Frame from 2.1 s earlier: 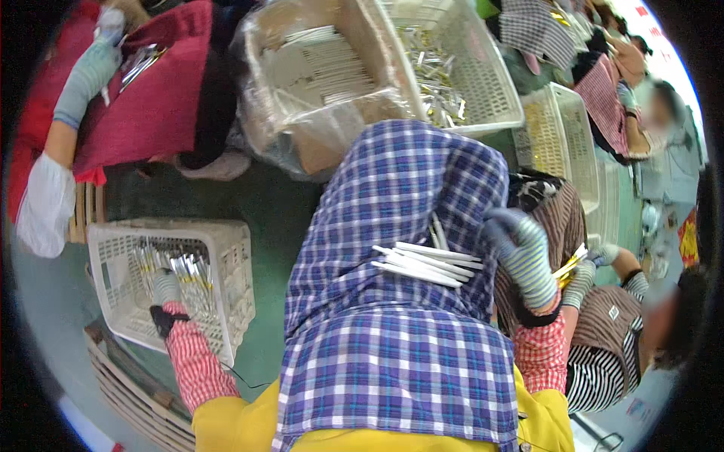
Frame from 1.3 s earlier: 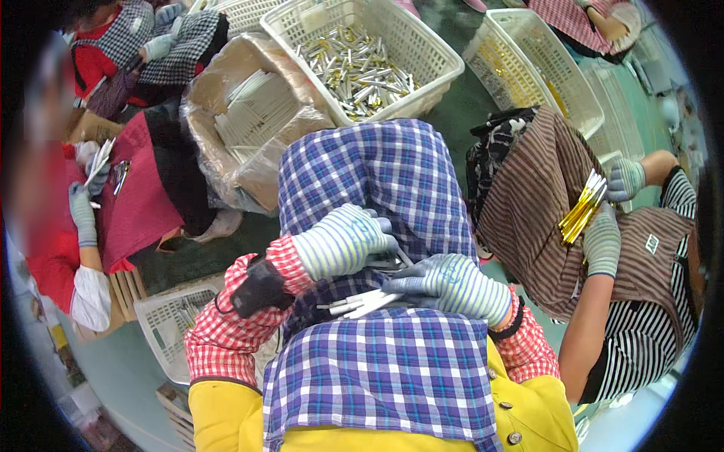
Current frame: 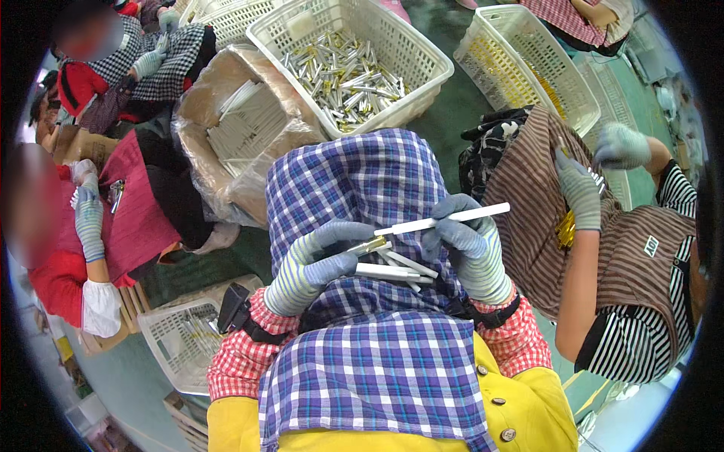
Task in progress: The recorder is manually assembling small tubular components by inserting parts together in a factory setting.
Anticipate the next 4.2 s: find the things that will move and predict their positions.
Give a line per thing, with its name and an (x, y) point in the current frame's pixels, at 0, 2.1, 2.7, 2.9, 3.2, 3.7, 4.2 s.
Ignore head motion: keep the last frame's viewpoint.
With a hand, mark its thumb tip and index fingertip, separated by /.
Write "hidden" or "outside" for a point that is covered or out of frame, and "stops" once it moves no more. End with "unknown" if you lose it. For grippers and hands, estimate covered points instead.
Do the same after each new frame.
white paper tube: (443, 219) (401, 234) (462, 187) (465, 171) (459, 177) (444, 153) (420, 160)
silver cone with gold band: (364, 247) (355, 242) (496, 170) (505, 151) (492, 156) (465, 98) (413, 93)
handful of silver and gold cones: hidden hidden hidden hidden (346, 116) (314, 89) (372, 254)
left hand: (359, 258)/(370, 230) (265, 106)/(281, 106) (337, 96)/(314, 78) (345, 109)/(335, 85) (359, 129)/(355, 110) (337, 95)/(342, 63) (380, 284)/(393, 254)
right hand: (444, 221)/(438, 211) (392, 233)/(409, 222) (428, 173)/(417, 206) (431, 159)/(423, 203) (426, 170)/(417, 195) (416, 153)/(398, 165) (393, 171)/(384, 168)

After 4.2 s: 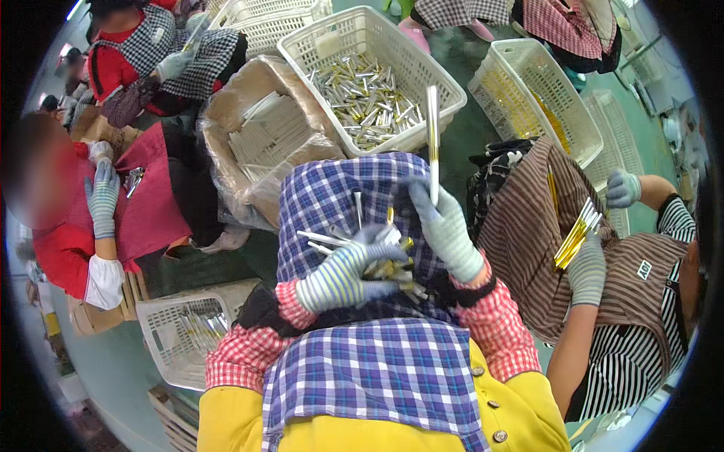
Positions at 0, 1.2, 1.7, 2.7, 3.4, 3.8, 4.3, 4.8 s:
white paper tube: (434, 181) (460, 214) (490, 241) (426, 296) (435, 264) (528, 254) (464, 285) (443, 312)
silver cone with gold band: (433, 122) (443, 151) (486, 187) (374, 282) (397, 224) (549, 189) (436, 250) (406, 300)
white paper tube: hidden (407, 202) (444, 230) hidden (423, 269) (443, 260) (401, 290) (392, 311)
silver cone with gold band: hidden hidden hidden hidden (327, 221) (354, 248) (348, 285) (342, 305)
left hand: (391, 286)/(406, 260) (363, 208)/(361, 199) (392, 236)/(397, 215) (377, 300)/(393, 285) (312, 230)/(317, 216) (340, 249)/(349, 241) (346, 292)/(354, 278) (352, 308)/(359, 301)
right hand: (411, 187)/(403, 186) (435, 227)/(424, 213) (464, 247)/(458, 233) (414, 311)/(409, 291) (431, 283)/(434, 268) (500, 260)/(492, 256) (448, 304)/(441, 289) (429, 321)/(417, 301)

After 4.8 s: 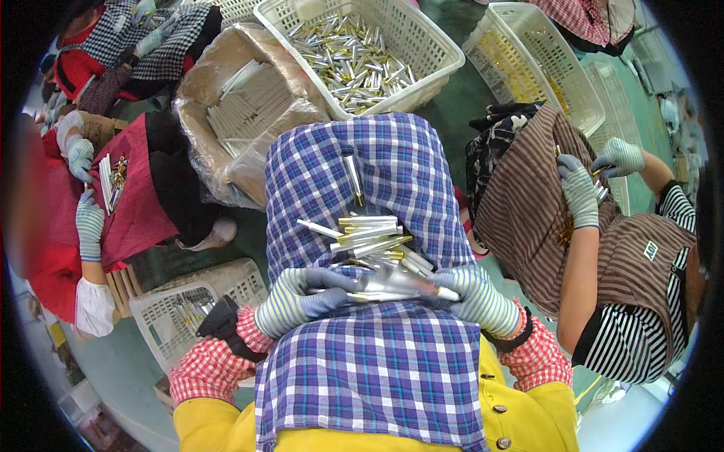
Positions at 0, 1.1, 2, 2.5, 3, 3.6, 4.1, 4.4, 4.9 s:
white paper tube: (447, 294) (463, 225) (483, 248) (463, 262) (440, 282) (450, 248) (489, 245) (524, 256) hidden
silver cone with gold band: (405, 281) (473, 151) (491, 192) (447, 210) (392, 260) (425, 195) (466, 186) (537, 191) hidden
white paper tube: (390, 296) (453, 225) (472, 243) (451, 261) hidden hidden hidden hidden hidden
silver cone with gold band: (334, 294) (446, 157) (462, 196) (411, 225) hidden hidden hidden hidden hidden
white paper tube: hidden (308, 233) (426, 231) (431, 263) (413, 287) hidden hidden hidden hidden
white paper tube: hidden hidden hidden hidden hidden hidden (431, 253) (433, 265) (398, 279)
silver cone with gold band: hidden hidden hidden hidden hidden hidden (309, 244) (340, 250) (330, 279)
bunch of white tubes with silver cones: hidden (445, 172) (460, 208) (420, 234) (394, 271) (416, 214) (454, 206) (509, 205) (437, 245)
left hand: (346, 296)/(353, 287) (268, 245)/(268, 232) (347, 234)/(351, 215) (355, 265)/(355, 247) (373, 292)/(375, 273) (361, 222)/(368, 203) (306, 249)/(304, 236) (330, 260)/(345, 237) (343, 294)/(353, 273)
right hand: (431, 303)/(417, 282) (421, 226)/(404, 222) (448, 253)/(441, 238) (430, 279)/(427, 264) (417, 294)/(411, 277) (426, 274)/(433, 249) (469, 263)/(467, 246) (489, 279)/(484, 268) (439, 287)/(443, 261)

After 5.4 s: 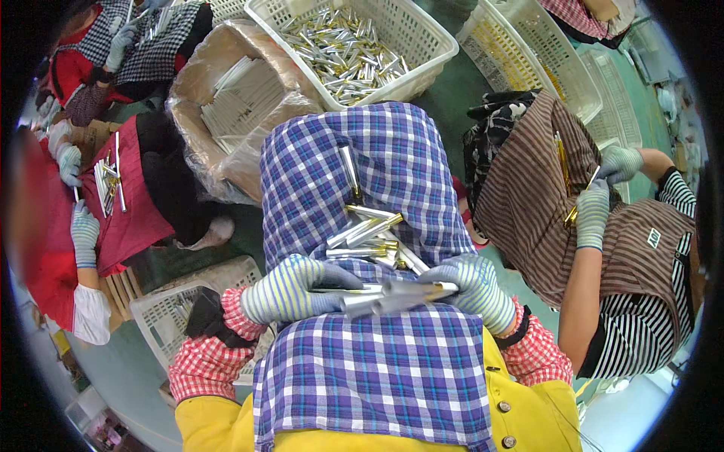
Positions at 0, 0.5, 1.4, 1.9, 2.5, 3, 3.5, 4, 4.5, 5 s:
white paper tube: hidden hidden (426, 246) (414, 277) (399, 270) (387, 285) (416, 274) hidden hidden hidden
silver cone with gold band: hidden hidden (324, 244) (339, 264) (335, 278) (337, 289) (365, 270) hidden hidden hidden
bunch of white tubes with silver cones: (402, 296) (410, 260) (472, 200) (479, 209) (415, 240) (413, 267) (410, 244) (393, 228) (390, 237) (376, 199)
left hand: (349, 300)/(358, 286) (358, 245)/(370, 239) (315, 251)/(332, 230) (336, 273)/(355, 255) (349, 285)/(361, 268) (355, 293)/(361, 286) (359, 237)/(369, 222) (345, 204)/(351, 191) (298, 230)/(297, 214) (401, 258)/(408, 236)
right hand: (424, 300)/(422, 278) (427, 291)/(428, 273) (474, 274)/(469, 260) (475, 288)/(467, 274) (444, 274)/(446, 248) (429, 291)/(428, 270) (424, 287)/(424, 267) (421, 267)/(427, 249) (422, 276)/(429, 247) (414, 268)/(412, 231)

